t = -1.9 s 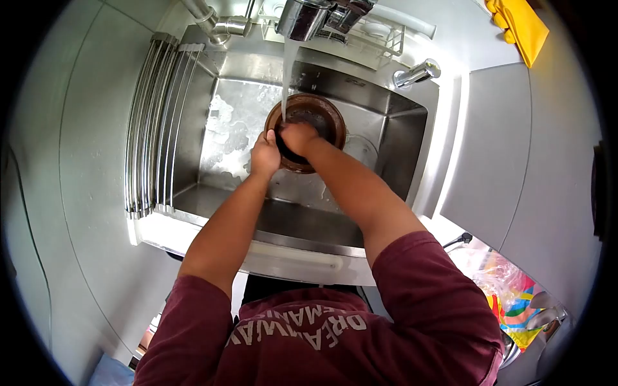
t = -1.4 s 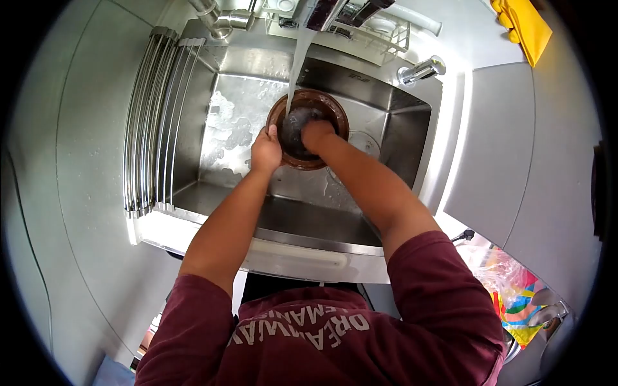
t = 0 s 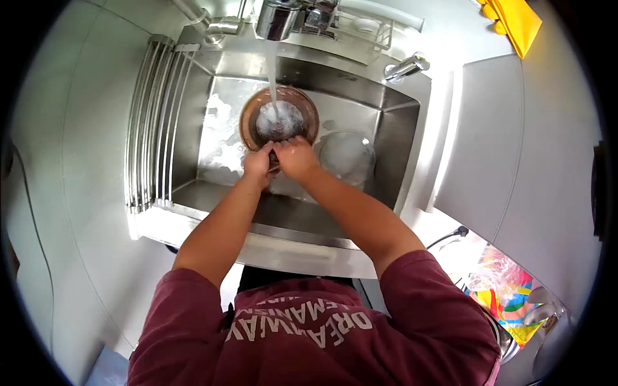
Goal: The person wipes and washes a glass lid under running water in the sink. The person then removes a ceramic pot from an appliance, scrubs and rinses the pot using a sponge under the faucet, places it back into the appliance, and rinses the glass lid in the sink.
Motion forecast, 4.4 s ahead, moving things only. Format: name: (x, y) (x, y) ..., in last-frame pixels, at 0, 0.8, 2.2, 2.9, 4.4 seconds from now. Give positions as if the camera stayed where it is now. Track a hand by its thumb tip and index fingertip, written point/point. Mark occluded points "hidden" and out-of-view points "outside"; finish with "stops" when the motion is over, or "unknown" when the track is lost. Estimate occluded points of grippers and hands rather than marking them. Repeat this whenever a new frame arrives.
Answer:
brown ceramic pot: (279, 124) (287, 131) (285, 120) (260, 154) (228, 143)
green scouring sponge: (274, 156) (272, 152) (282, 140) (264, 124) hidden
left hand: (266, 136)/(266, 142) (264, 142)/(262, 148) (267, 124)/(254, 118) (243, 133)/(245, 154) (173, 128)/(204, 128)
right hand: (284, 156)/(282, 149) (265, 161)/(274, 150) (299, 154)/(299, 146) (257, 148)/(269, 138) (218, 63)/(240, 66)

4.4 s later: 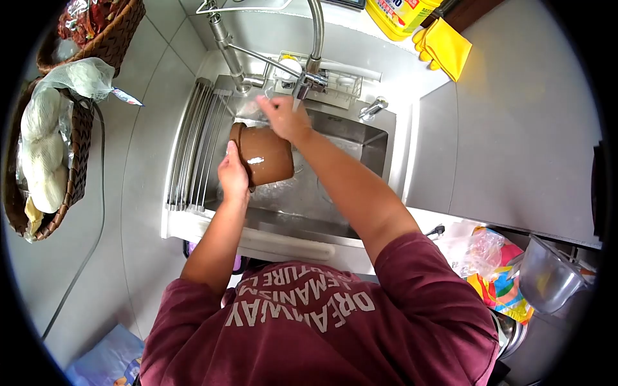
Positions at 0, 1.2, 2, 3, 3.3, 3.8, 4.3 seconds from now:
brown ceramic pot: (263, 155) (259, 161) (287, 150) (298, 135) (284, 134) (270, 156) (286, 149)
green scouring sponge: hidden (284, 99) (347, 62) (342, 84) stops
left hand: (229, 142)/(246, 146) (223, 148)/(243, 150) (258, 132)/(270, 140) (268, 88)/(270, 69) (258, 137)/(261, 141) (259, 176)/(260, 174) (264, 168)/(262, 163)
right hand: (262, 106)/(273, 110) (271, 98)/(277, 104) (346, 76)/(349, 72) (319, 152)/(321, 140) (305, 152)/(307, 135) (299, 158)/(298, 160) (308, 154)/(307, 154)

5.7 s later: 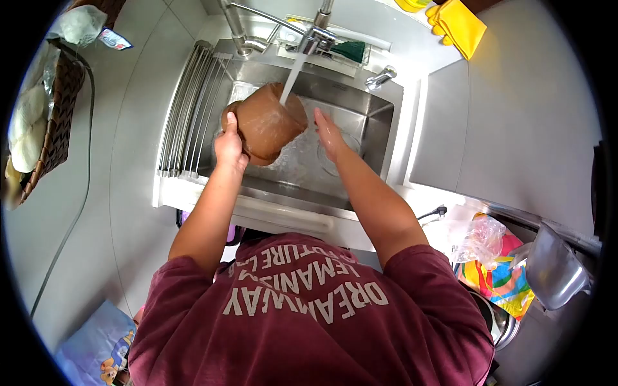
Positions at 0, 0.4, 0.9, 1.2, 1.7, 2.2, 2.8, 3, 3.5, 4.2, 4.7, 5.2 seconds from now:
brown ceramic pot: (267, 123) (276, 116) (277, 115) (280, 112) (272, 108) (278, 113) (255, 137) (249, 140) (300, 123) (288, 127) (274, 119) (322, 133)
left hand: (231, 112)/(242, 118) (234, 117)/(252, 113) (263, 127)/(271, 127) (256, 115)/(266, 111) (258, 96)/(259, 97) (284, 154)/(293, 134) (218, 132)/(219, 120) (209, 135)/(209, 136) (270, 131)/(278, 135) (245, 122)/(246, 131) (242, 112)/(236, 109) (313, 139)/(302, 136)
right hand: (315, 109)/(315, 111) (320, 108)/(305, 118) (317, 96)/(319, 96) (325, 95)/(323, 91) (319, 106)/(314, 107) (302, 131)/(301, 122) (280, 147)/(282, 151) (278, 144)/(281, 154) (326, 110)/(331, 94) (316, 115)/(313, 114) (305, 111)/(304, 109) (341, 104)/(335, 106)

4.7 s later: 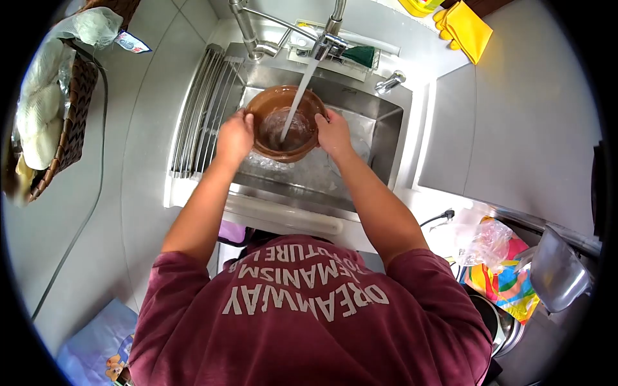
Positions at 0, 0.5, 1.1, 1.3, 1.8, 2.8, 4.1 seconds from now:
brown ceramic pot: (286, 123) (334, 137) (349, 146) (303, 131) (300, 126) (297, 106) (318, 113)
left hand: (255, 115)/(248, 112) (325, 142)/(314, 140) (338, 145)/(332, 143) (307, 170)/(298, 163) (256, 150)/(245, 126) (261, 70)/(266, 58) (261, 109)/(302, 132)
right hand: (317, 115)/(315, 113) (352, 109)/(346, 110) (378, 116)/(374, 120) (338, 123)/(329, 139) (317, 138)/(314, 141) (316, 127)/(314, 129) (350, 133)/(359, 96)

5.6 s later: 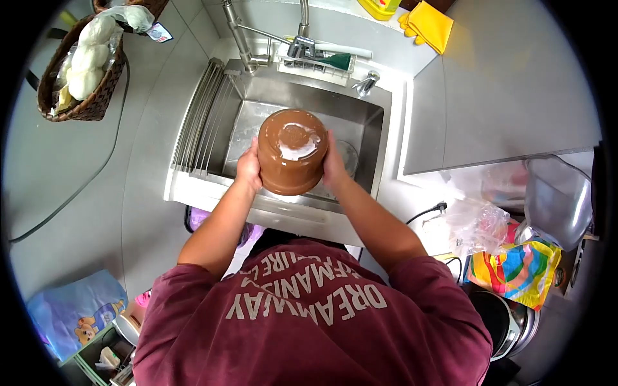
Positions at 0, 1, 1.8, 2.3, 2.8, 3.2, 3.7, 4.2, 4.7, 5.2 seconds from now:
brown ceramic pot: (292, 152) (261, 130) (273, 114) (272, 125) (281, 136) (265, 116) (263, 127) (263, 124) (265, 183) (202, 301)
left hand: (254, 138)/(268, 139) (226, 125)/(238, 122) (234, 107)/(247, 103) (233, 115)/(247, 112) (240, 123)/(252, 121) (232, 113)/(242, 107) (227, 122)/(241, 120) (204, 125)/(222, 111) (253, 246)/(264, 235) (182, 348)/(185, 320)
right hand: (331, 126)/(310, 127) (300, 124)/(290, 124) (323, 103)/(312, 101) (317, 113)/(310, 111) (313, 133)/(305, 135) (315, 111)/(305, 114) (306, 121)/(297, 124) (300, 107)/(293, 103) (312, 170)/(288, 169) (230, 302)/(213, 289)

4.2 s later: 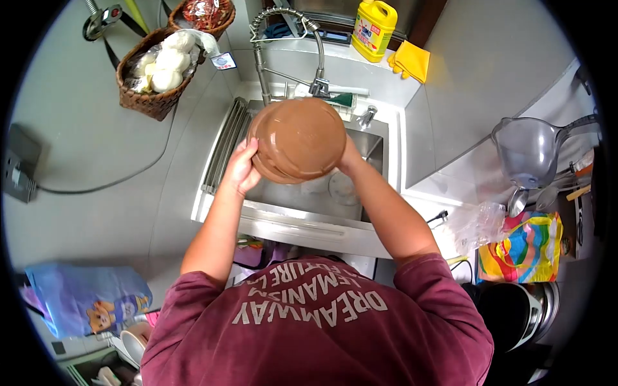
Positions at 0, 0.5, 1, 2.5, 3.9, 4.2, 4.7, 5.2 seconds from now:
brown ceramic pot: (297, 140) (302, 175) (235, 292) (127, 352) (135, 348) stops
left hand: (256, 135)/(268, 128) (297, 225)/(306, 216) (209, 348)/(214, 320) (136, 378)/(138, 373) (186, 348)/(185, 343) (218, 322)/(218, 315) (287, 259)/(287, 251) (309, 197)/(310, 190)
right hand: (324, 128)/(317, 127) (340, 166)/(318, 173) (266, 295)/(250, 283) (116, 341)/(117, 338) (184, 326)/(194, 325) (243, 300)/(252, 301) (347, 233)/(344, 223) (356, 202)/(361, 195)

